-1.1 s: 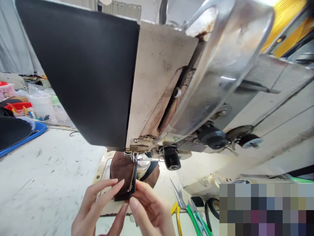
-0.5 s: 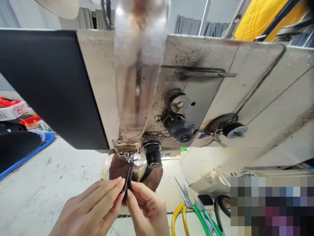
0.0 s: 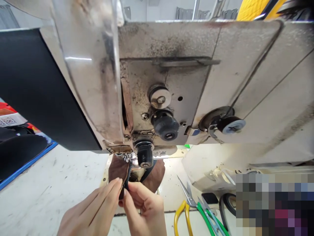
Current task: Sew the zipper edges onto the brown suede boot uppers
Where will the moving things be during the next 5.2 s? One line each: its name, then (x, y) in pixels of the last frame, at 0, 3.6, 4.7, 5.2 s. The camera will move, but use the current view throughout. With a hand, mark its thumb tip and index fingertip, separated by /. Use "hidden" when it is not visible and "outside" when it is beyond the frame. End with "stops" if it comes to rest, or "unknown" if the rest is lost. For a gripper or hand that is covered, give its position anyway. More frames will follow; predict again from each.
brown suede boot upper with zipper: (121, 172) (114, 173) (119, 176) (118, 176)
right hand: (122, 187)/(113, 187) (112, 181)/(119, 198) (108, 201)/(117, 188) (115, 182)/(115, 191)

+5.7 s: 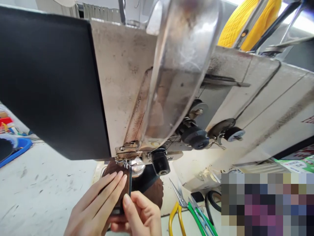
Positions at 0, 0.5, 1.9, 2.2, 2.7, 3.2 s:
brown suede boot upper with zipper: (126, 185) (126, 180) (139, 196) (133, 199) (131, 200) (133, 196)
left hand: (112, 202)/(124, 183) (108, 210)/(119, 185) (111, 179)/(118, 173) (102, 188)/(114, 180) (108, 187)/(125, 174) (106, 183)/(121, 173)

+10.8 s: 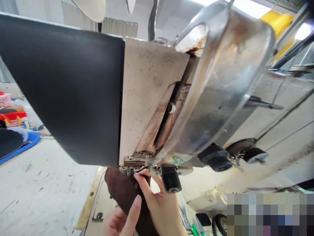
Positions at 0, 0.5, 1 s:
brown suede boot upper with zipper: (129, 194) (135, 198) (136, 201)
right hand: (142, 178)/(135, 176) (143, 183)/(135, 186) (141, 179)/(137, 186)

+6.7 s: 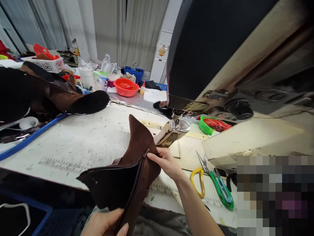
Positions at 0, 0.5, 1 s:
brown suede boot upper with zipper: (129, 180) (163, 187) (174, 169)
right hand: (146, 154)/(144, 157) (171, 166)/(161, 167) (182, 157)/(179, 163)

